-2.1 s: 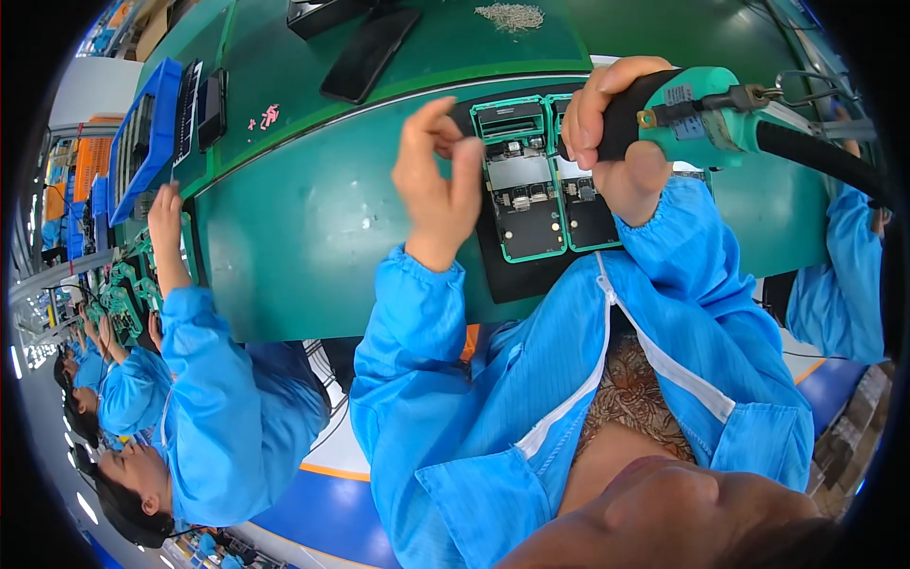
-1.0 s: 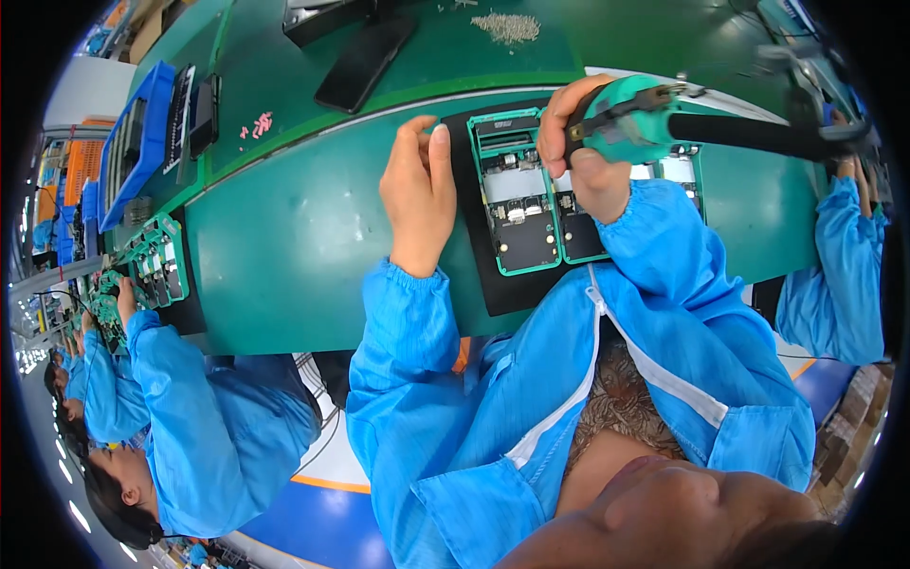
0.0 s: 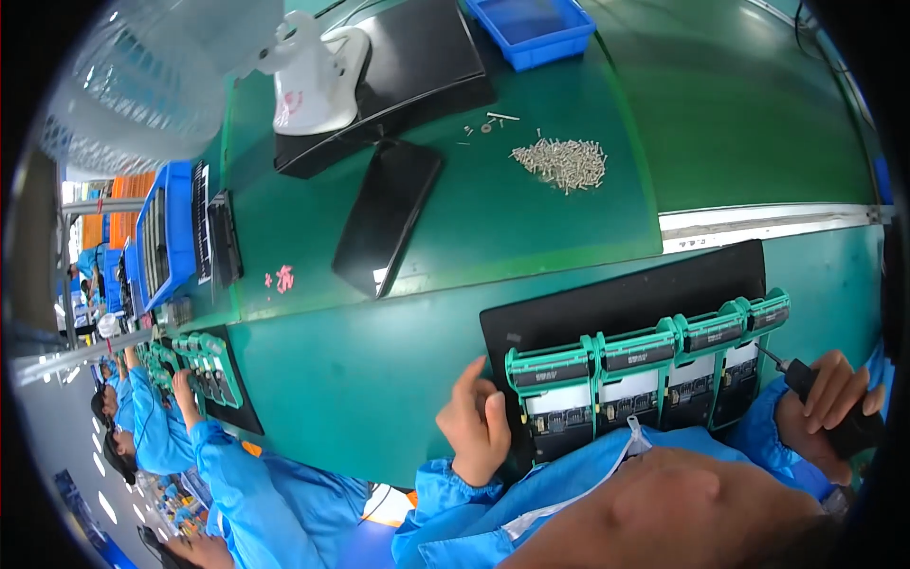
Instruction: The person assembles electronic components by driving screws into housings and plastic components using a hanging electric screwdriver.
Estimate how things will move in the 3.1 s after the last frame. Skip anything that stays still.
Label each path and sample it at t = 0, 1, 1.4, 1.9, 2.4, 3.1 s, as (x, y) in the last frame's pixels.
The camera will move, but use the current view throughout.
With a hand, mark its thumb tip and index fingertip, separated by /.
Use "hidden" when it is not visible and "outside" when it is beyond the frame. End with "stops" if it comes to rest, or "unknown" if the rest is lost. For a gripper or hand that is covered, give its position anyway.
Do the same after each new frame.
green and black electric screwdriver: (842, 415) (853, 382) (852, 395) (835, 402) (854, 413) (846, 409)
left hand: (492, 390)/(478, 362) (476, 399)/(469, 373) (475, 394)/(470, 368) (462, 419)/(457, 387) (492, 275)/(470, 228) (584, 265)/(588, 191)
right hand: (822, 490)/(860, 408) (839, 450)/(868, 380) (850, 454)/(870, 387) (847, 425)/(842, 436) unknown

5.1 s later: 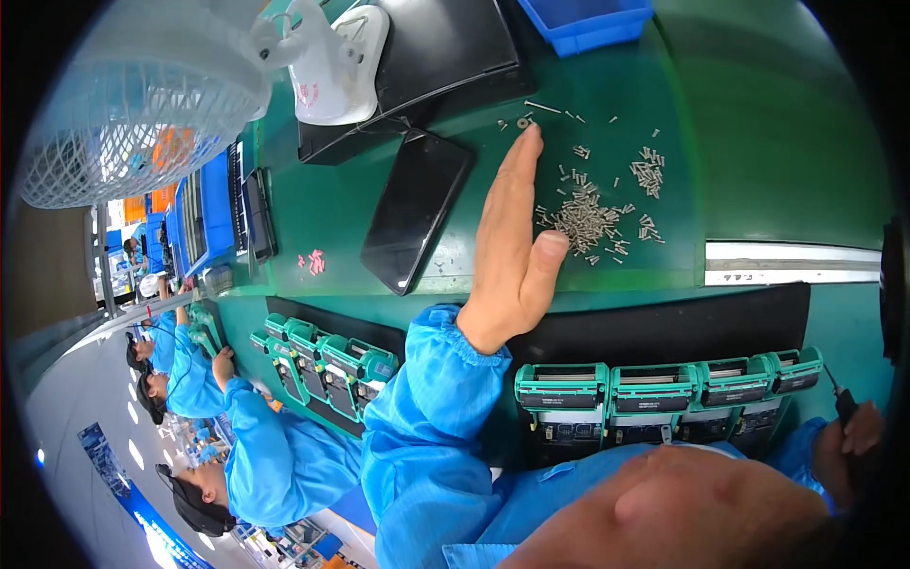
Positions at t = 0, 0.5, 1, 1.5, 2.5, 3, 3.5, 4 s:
green and black electric screwdriver: (857, 434) (852, 430) hidden hidden (742, 460) (623, 417) (569, 381) (385, 320)
black mat with four green housings: (668, 395) (668, 395) (668, 395) (668, 395) (707, 389) (594, 513) stops
black mat with four green housings: (327, 367) (327, 367) (327, 367) (327, 367) (327, 367) (327, 367) (298, 316) (306, 300)
pile of small silver screws: (590, 216) (555, 221) (569, 159) (513, 94) stops
left hand: (639, 253)/(588, 133) (692, 254)/(620, 124) (664, 229)/(634, 138) (546, 430)/(500, 384) (654, 337)/(657, 298) (248, 315)/(232, 318) (249, 288)/(250, 287) (278, 296)/(272, 295)

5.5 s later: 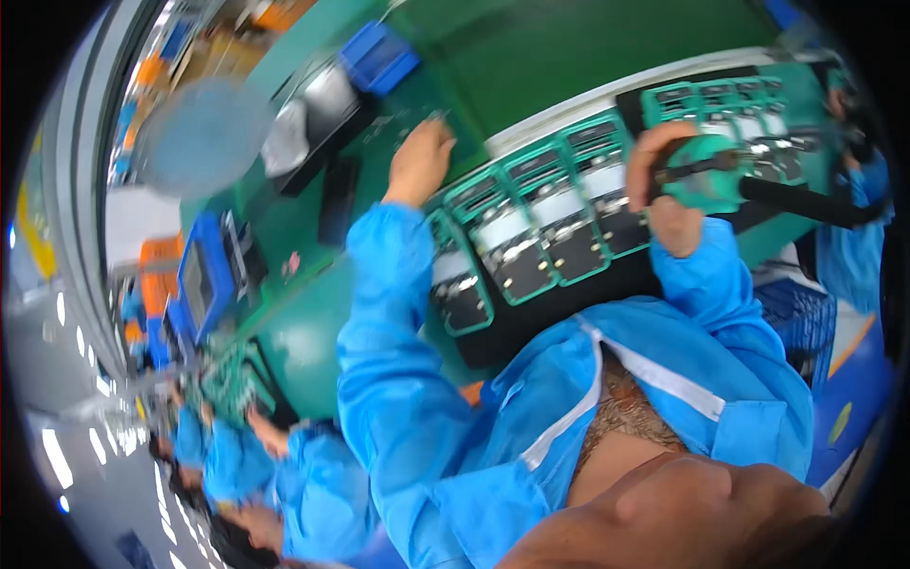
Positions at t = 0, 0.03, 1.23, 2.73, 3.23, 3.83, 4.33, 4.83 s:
green and black electric screwdriver: (697, 174) (690, 173) (730, 152) (690, 123) (676, 120) (665, 119) (706, 181) (660, 204)
left hand: (451, 143)/(446, 141) (448, 145)/(443, 143) (581, 210)/(583, 203) (590, 230)/(586, 229) (576, 242)/(573, 236) (585, 248)/(583, 236) (581, 259)/(579, 232) (581, 256)/(579, 231)
right hand: (651, 203)/(648, 143) (642, 200)/(641, 144) (732, 199)/(660, 105) (666, 143)/(650, 97) (641, 135)/(637, 94) (656, 160)/(636, 121) (691, 221)/(650, 151) (633, 242)/(608, 184)

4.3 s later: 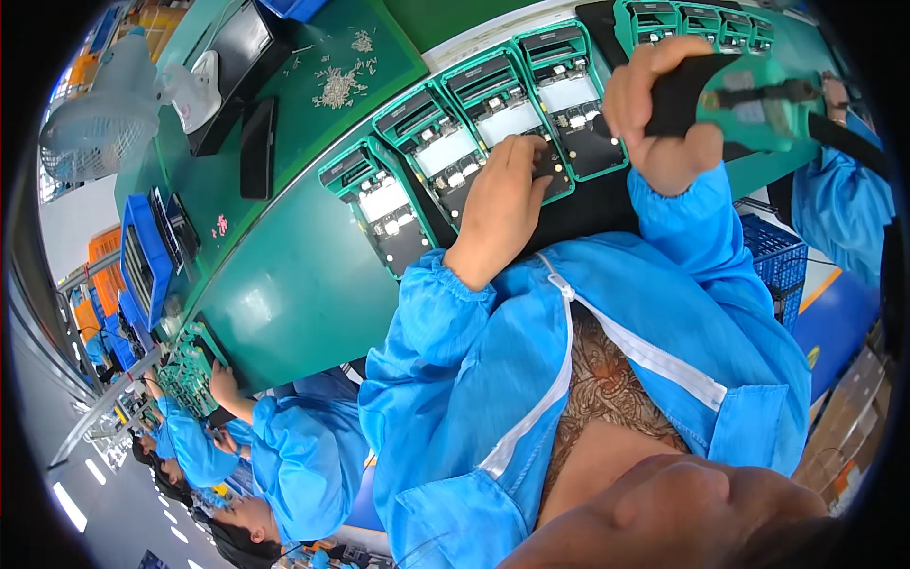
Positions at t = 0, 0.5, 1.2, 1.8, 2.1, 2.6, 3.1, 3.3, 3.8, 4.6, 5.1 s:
green and black electric screwdriver: (725, 102) (664, 120) (732, 162) (708, 168) (660, 88) (604, 41) (575, 48) (582, 56) (611, 66) (598, 92) (531, 139)
left hand: (545, 180)/(543, 149) (544, 176)/(542, 147) (541, 156)/(550, 154) (556, 174)/(550, 165) (535, 154)/(517, 126) (384, 147)/(379, 137) (303, 124)/(300, 117) (331, 108)/(328, 99) (366, 100)/(364, 91) (423, 152)/(430, 123) (482, 175)/(468, 175)
right hand: (706, 147)/(648, 56) (628, 163)/(591, 89) (753, 253)/(670, 102) (706, 254)/(625, 104) (618, 139)/(577, 40) (544, 70)/(536, 24) (519, 78)/(516, 44) (524, 88)/(526, 40) (556, 98)/(543, 46) (643, 190)/(524, 47) (553, 232)/(466, 92)

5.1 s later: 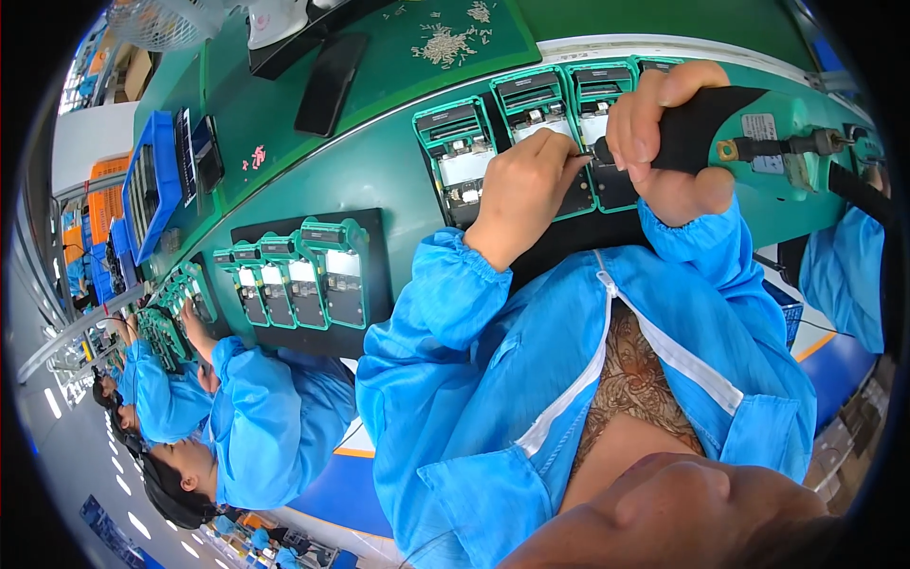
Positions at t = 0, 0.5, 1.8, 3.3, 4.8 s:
green and black electric screwdriver: (725, 135) (692, 100) (631, 77) (635, 75) (527, 156)
left hand: (581, 163)/(569, 158) (541, 133)/(533, 113) (446, 66)/(446, 57) (455, 70)/(455, 57) (491, 184)/(478, 179)
right hand: (740, 208)/(659, 77) (681, 158)/(615, 51) (579, 102)/(580, 60) (586, 94)/(583, 65) (501, 239)/(468, 109)

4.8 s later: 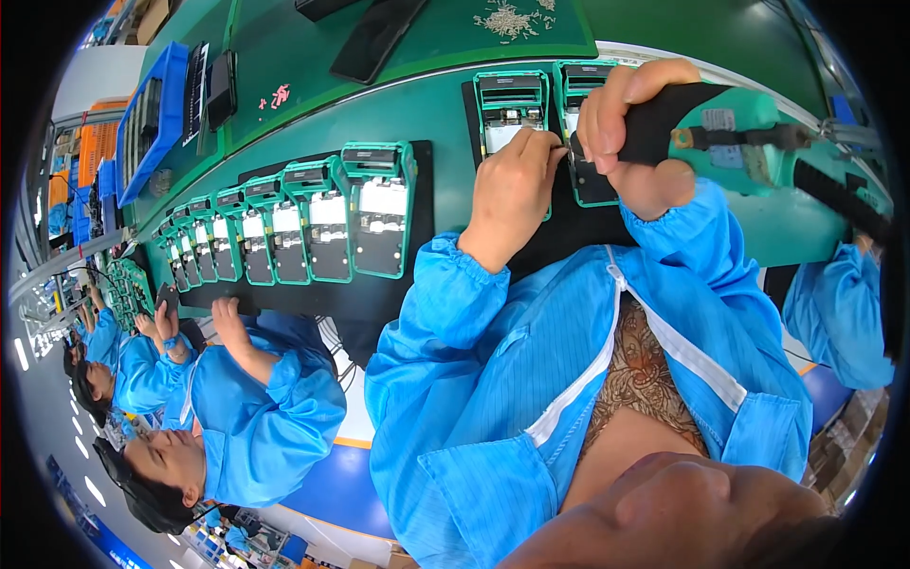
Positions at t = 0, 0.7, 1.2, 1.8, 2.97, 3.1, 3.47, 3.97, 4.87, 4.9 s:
green and black electric screwdriver: (697, 135) (559, 90) (549, 90) (700, 115) (804, 203) (801, 187) (728, 162) (563, 133) (477, 132) (470, 133)
black mat with four green housings: (597, 156) (597, 156) (581, 161) (576, 148) (770, 170) stops
black mat with four green housings: (330, 228) (330, 228) (330, 228) (330, 228) (330, 228) (330, 228) (330, 228) (342, 220) (355, 205) (354, 204)
left hand: (563, 157)/(554, 149) (481, 178)/(437, 145) (488, 195)/(439, 162) (494, 207)/(445, 186) (726, 184)/(723, 138) (693, 197)/(690, 153) (306, 206)/(292, 199) (280, 234)/(263, 251) (303, 205)/(285, 197) (304, 204)/(287, 195)
right hand: (687, 190)/(627, 80) (514, 132)/(505, 67) (490, 125)/(499, 81) (661, 138)/(627, 64) (824, 209)/(801, 156) (812, 192)/(786, 141) (724, 158)/(699, 110) (533, 134)/(519, 99) (439, 132)/(447, 111) (434, 136)/(441, 115)

